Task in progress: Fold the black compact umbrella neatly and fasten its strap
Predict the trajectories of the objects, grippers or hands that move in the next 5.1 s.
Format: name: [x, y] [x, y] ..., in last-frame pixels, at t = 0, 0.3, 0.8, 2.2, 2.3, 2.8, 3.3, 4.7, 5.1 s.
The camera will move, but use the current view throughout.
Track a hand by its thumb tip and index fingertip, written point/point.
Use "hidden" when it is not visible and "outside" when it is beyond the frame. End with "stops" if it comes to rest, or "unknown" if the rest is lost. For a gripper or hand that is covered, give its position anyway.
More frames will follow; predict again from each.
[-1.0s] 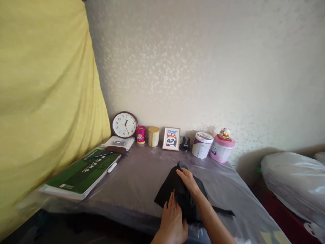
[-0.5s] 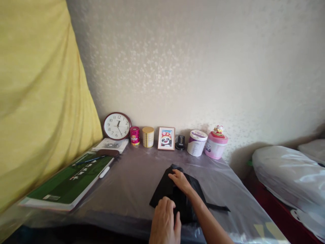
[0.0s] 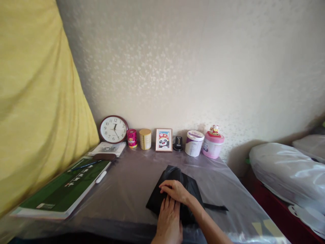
left hand: [182, 223]/[179, 198] [178, 223]/[177, 197] [176, 224]/[175, 195] [175, 222]/[174, 194] [175, 223]/[174, 194] [174, 222]/[174, 194] [176, 223]/[173, 195] [179, 214]/[178, 194] [181, 213]/[177, 193]
right hand: [163, 188]/[159, 189] [169, 192]/[163, 194] [166, 175]/[163, 178] [198, 184]/[197, 187] [198, 184]/[197, 187] [192, 177]/[189, 181] [172, 170]/[170, 171] [170, 176]/[166, 174] [179, 166]/[176, 167]

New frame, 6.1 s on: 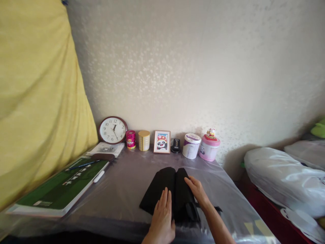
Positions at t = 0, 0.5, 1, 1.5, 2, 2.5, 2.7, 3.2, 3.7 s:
black compact umbrella: [173, 194] [170, 193] [167, 194] [167, 193] [166, 192] [166, 192] [168, 193] stops
left hand: [171, 222]/[170, 192] [172, 222]/[169, 195] [168, 218]/[167, 206] [177, 209]/[176, 196] [174, 211]/[173, 195] [173, 215]/[171, 193] [173, 220]/[171, 193] [171, 225]/[171, 193] [163, 231]/[168, 191]
right hand: [185, 178]/[182, 180] [166, 172]/[164, 172] [160, 179]/[160, 175] [158, 186]/[156, 181] [166, 189]/[160, 190] [163, 170]/[161, 171] [176, 168]/[173, 169] [174, 180]/[170, 178] [180, 188]/[176, 186]

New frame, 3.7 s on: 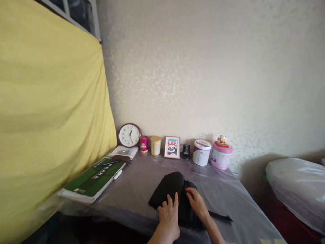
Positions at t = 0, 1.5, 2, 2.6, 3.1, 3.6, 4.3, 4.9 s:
black compact umbrella: [176, 197] [183, 198] [185, 199] [184, 197] [184, 196] [183, 197] [181, 196] [179, 196]
left hand: [171, 231]/[176, 193] [168, 216]/[166, 194] unknown

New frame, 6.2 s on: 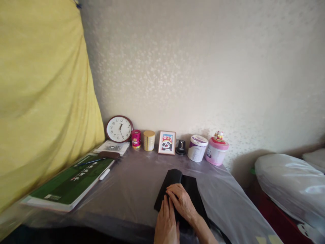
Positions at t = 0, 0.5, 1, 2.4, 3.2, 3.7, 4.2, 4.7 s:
left hand: [172, 222]/[170, 200] [171, 222]/[170, 199] [170, 221]/[170, 199] [171, 230]/[170, 209] [177, 228]/[177, 207] [179, 225]/[175, 202] [177, 225]/[173, 200] [173, 226]/[173, 199]
right hand: [169, 191]/[165, 194] [169, 175]/[166, 178] [191, 174]/[189, 173] [167, 191]/[167, 183] [164, 193]/[160, 199] [166, 188]/[163, 190] [166, 175]/[164, 179] [198, 179]/[195, 177]

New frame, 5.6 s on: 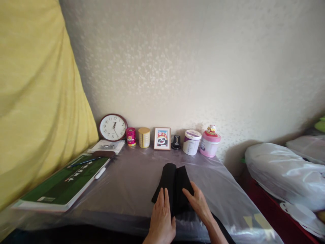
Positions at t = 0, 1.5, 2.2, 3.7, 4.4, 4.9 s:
left hand: [169, 220]/[166, 191] [168, 216]/[161, 189] [168, 215]/[161, 194] [166, 212]/[161, 192] [166, 213]/[162, 193] [166, 213]/[162, 198]

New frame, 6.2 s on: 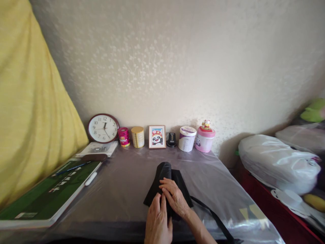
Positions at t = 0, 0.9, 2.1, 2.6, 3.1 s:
right hand: [165, 188]/[159, 187] [169, 165]/[168, 161] [168, 177]/[168, 171] [162, 180]/[161, 174] [164, 181]/[158, 179]

